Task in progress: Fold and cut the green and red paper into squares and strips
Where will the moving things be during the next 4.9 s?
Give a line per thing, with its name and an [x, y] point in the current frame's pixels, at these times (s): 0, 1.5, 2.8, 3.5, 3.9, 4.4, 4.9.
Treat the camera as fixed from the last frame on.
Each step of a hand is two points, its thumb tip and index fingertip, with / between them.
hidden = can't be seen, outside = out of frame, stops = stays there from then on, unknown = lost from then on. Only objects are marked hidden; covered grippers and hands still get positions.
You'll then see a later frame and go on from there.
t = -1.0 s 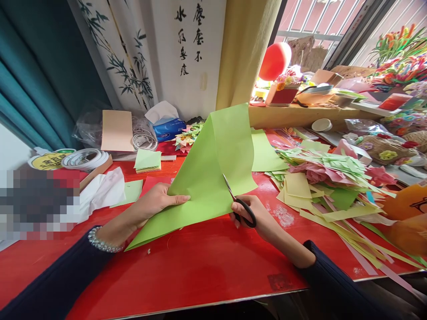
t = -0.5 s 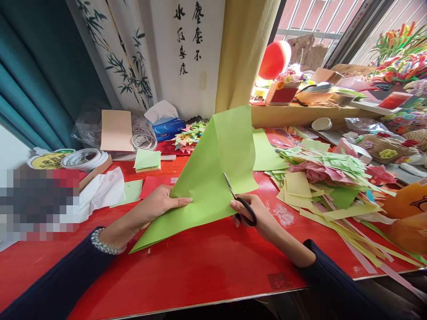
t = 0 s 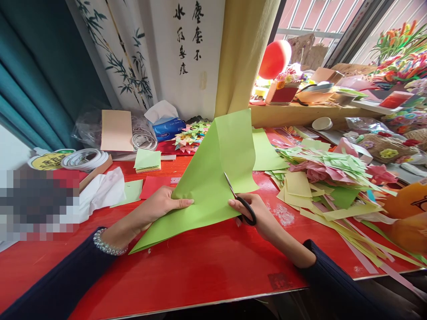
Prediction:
large green paper sheet: [202, 186] [207, 196] [217, 208] [219, 211] [220, 215] [221, 219] [221, 221]
black-handled scissors: [237, 198] [240, 198] [244, 195] [245, 195] stops
left hand: [195, 202]/[197, 201] [201, 209]/[201, 209] [209, 222]/[210, 216] [209, 224]/[213, 219] [211, 227]/[215, 222] [212, 230]/[218, 224] [212, 232]/[218, 226]
right hand: [227, 201]/[240, 212] [227, 200]/[248, 210] [232, 199]/[247, 208] [232, 198]/[251, 207] stops

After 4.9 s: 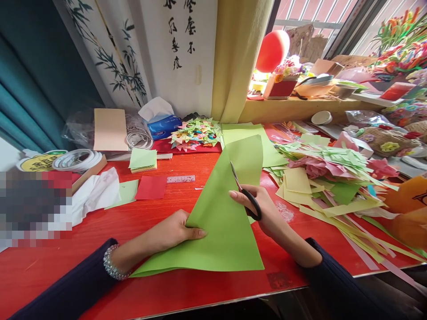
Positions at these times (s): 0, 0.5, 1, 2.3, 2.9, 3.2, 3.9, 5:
large green paper sheet: [218, 221] [218, 223] [218, 224] [218, 228] [191, 194] [192, 218] hidden [192, 187]
black-handled scissors: [242, 190] [242, 187] [241, 185] [241, 175] [262, 158] [266, 162] [202, 163] [203, 160]
left hand: [209, 233]/[215, 226] [209, 235]/[216, 227] [209, 235]/[217, 229] [208, 237]/[216, 233] [191, 204]/[194, 202] [183, 216]/[180, 191] unknown
right hand: [229, 194]/[248, 204] [229, 192]/[247, 202] [227, 189]/[246, 198] [226, 180]/[247, 191] [253, 158]/[246, 163] [261, 175]/[263, 155] [211, 163]/[203, 159] [224, 172]/[219, 170]

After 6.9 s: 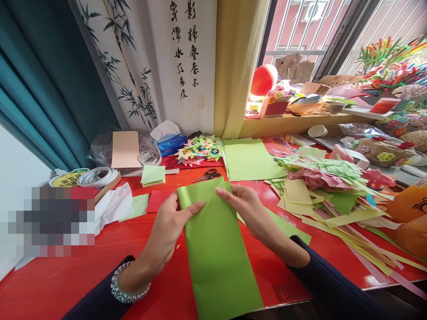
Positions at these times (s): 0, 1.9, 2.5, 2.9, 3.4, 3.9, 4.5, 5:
large green paper sheet: [216, 249] [223, 225] [223, 221] [219, 225] [218, 227] [229, 230] stops
left hand: [205, 200]/[199, 191] [196, 202]/[203, 198] [200, 205]/[207, 200] [199, 200]/[201, 197] [197, 199]/[195, 193] [205, 198]/[206, 197] [207, 202]/[207, 201] [206, 205]/[205, 204]

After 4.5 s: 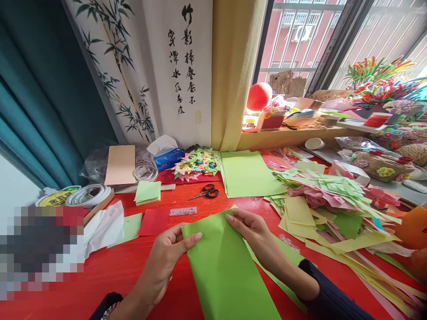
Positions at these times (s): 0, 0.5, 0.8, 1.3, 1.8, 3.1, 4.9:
large green paper sheet: [224, 266] [224, 267] [223, 268] [221, 269] [226, 271] [211, 270] [219, 262]
left hand: [201, 233]/[203, 228] [201, 235]/[200, 232] [195, 228]/[195, 228] [192, 230]/[192, 229] [197, 226]/[195, 216] unknown
right hand: [227, 216]/[224, 227] [229, 215]/[232, 230] [228, 216]/[233, 230] [229, 215]/[230, 229] [225, 217]/[227, 230] [181, 206]/[189, 206] unknown

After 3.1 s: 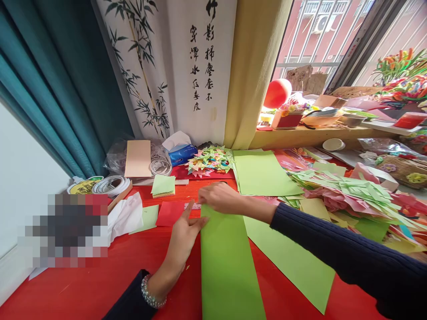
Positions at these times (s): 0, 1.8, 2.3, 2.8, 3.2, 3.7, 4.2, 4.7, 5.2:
large green paper sheet: [228, 262] [238, 255] [237, 257] [237, 259] [233, 258] [242, 252] [245, 229] [248, 207] [239, 200]

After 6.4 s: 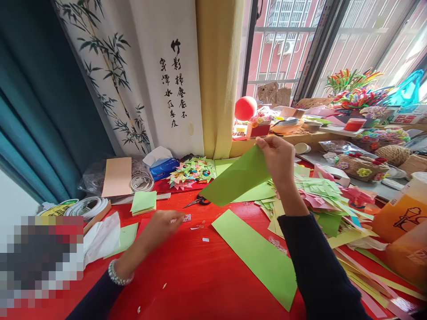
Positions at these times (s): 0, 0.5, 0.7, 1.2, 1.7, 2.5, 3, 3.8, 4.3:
large green paper sheet: [238, 176] [212, 183] [211, 200] [232, 182] [239, 173] [212, 200] [251, 174] [211, 199] [216, 195]
left hand: [187, 215]/[192, 216] [213, 166]/[217, 168] [215, 174]/[218, 177] [214, 196]/[218, 202] [195, 205]/[192, 213] [211, 175]/[216, 175] [215, 185]/[218, 190] [211, 168]/[216, 163] [215, 175]/[221, 174]
right hand: [255, 140]/[254, 146] [212, 159]/[212, 164] [217, 156]/[219, 161] [243, 143]/[245, 147] [258, 136]/[259, 141] [219, 153]/[221, 160] [279, 125]/[277, 131] [212, 160]/[212, 165] [222, 152]/[224, 160]

